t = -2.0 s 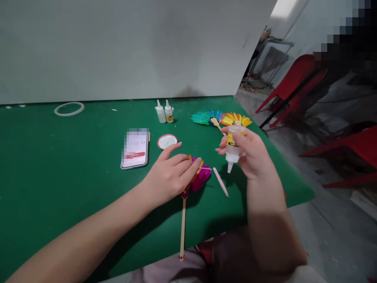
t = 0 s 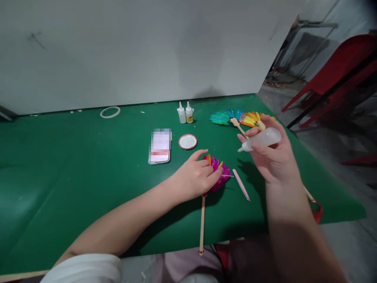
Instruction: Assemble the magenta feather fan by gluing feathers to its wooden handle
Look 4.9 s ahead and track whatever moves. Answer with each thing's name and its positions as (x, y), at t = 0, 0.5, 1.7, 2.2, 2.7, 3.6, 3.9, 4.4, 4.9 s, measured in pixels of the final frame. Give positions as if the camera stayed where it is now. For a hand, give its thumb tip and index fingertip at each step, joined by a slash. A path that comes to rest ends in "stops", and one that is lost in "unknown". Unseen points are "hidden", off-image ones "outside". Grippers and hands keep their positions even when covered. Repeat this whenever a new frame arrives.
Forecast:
glue bottle with yellow label: (262, 140) (298, 141) (263, 153) (267, 148) (254, 151) (256, 154) (252, 156) (254, 154) (259, 153)
small light pink feather: (224, 175) (223, 175) (223, 172) (212, 158) (215, 161) (219, 173) stops
left hand: (215, 173)/(221, 171) (215, 172)/(220, 170) (212, 171)/(221, 168) (202, 156)/(209, 156) (205, 159)/(212, 158) (210, 169)/(214, 169) stops
right hand: (255, 144)/(267, 118) (279, 136)/(287, 118) (262, 141)/(258, 136) (271, 137)/(265, 132) (261, 138)/(252, 138) (250, 145)/(243, 144) (245, 149)/(244, 139) (256, 144)/(244, 143) (262, 140)/(245, 140)

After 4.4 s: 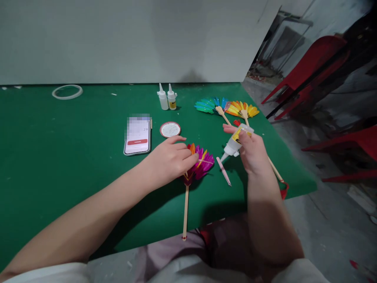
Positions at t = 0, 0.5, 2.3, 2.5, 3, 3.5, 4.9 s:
glue bottle with yellow label: (236, 141) (241, 140) hidden (230, 138) (230, 139) (234, 130) hidden
small light pink feather: (201, 160) (201, 161) (211, 164) (211, 166) (212, 167) (209, 167) (209, 165)
left hand: (194, 158)/(197, 158) (193, 158)/(197, 158) (203, 163)/(210, 161) (203, 163)/(210, 162) (203, 164)/(210, 163) (201, 162)/(206, 162) (201, 163)/(205, 163)

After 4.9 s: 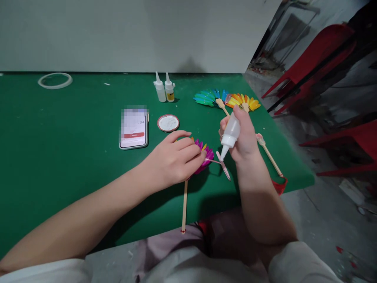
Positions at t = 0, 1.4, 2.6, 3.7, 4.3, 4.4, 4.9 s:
glue bottle with yellow label: hidden (229, 126) (234, 122) (238, 124) (231, 125) (229, 127) (233, 128)

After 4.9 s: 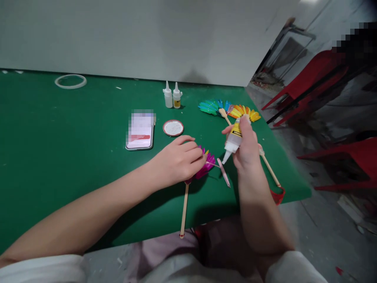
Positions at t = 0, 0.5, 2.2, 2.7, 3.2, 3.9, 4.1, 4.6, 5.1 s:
glue bottle with yellow label: (235, 138) (234, 139) hidden (230, 140) (228, 141) (224, 142) (224, 142) (228, 143) (228, 144)
small light pink feather: (209, 163) (210, 164) (211, 163) (212, 162) (213, 165) stops
left hand: (203, 160)/(204, 160) (203, 162)/(207, 162) (204, 161)/(210, 161) (203, 161)/(211, 162) (205, 163)/(213, 163) stops

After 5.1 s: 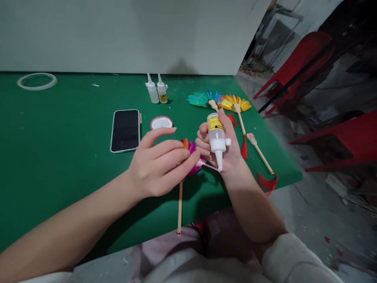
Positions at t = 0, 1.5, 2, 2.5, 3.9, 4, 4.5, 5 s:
glue bottle with yellow label: (217, 137) (226, 134) (229, 133) stops
small light pink feather: (201, 163) (168, 148) (171, 140) (186, 124) (282, 207) (291, 222) (296, 241) (298, 238)
magenta feather fan with wooden handle: (190, 156) (190, 156) (190, 156) (190, 156) outside outside outside outside
left hand: (192, 160)/(202, 161) (172, 140)/(171, 144) (171, 134)/(176, 107) (169, 153)/(155, 152) outside/(222, 265) outside/(222, 265) outside/(223, 268) outside/(225, 274)
right hand: (224, 105)/(205, 132) (217, 142)/(229, 122) (182, 141)/(181, 140) (182, 124)/(185, 129) (274, 217)/(266, 214) (280, 235)/(272, 231) (287, 265)/(279, 245) (289, 265)/(280, 241)

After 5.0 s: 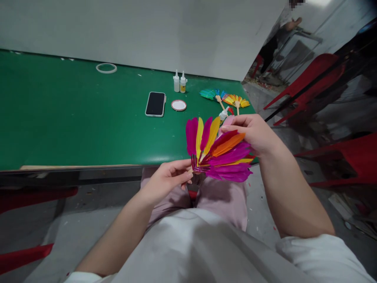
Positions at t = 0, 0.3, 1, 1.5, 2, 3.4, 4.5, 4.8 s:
small light pink feather: (227, 123) (225, 124) (224, 124) (225, 126) (221, 133) (216, 139) (220, 143) (221, 140)
magenta feather fan with wooden handle: (211, 152) (212, 152) (212, 153) (212, 153) (210, 157) (209, 159) stops
left hand: (195, 174)/(200, 161) (195, 174)/(201, 161) (196, 174)/(201, 161) (196, 174)/(201, 161) (201, 168)/(202, 166) (206, 164)/(205, 165) stops
right hand: (221, 129)/(223, 132) (220, 129)/(222, 133) (218, 130)/(222, 134) (220, 136)/(222, 134) (218, 138)/(219, 140) (220, 132)/(217, 138) (224, 140)/(220, 141) (222, 139)/(218, 133)

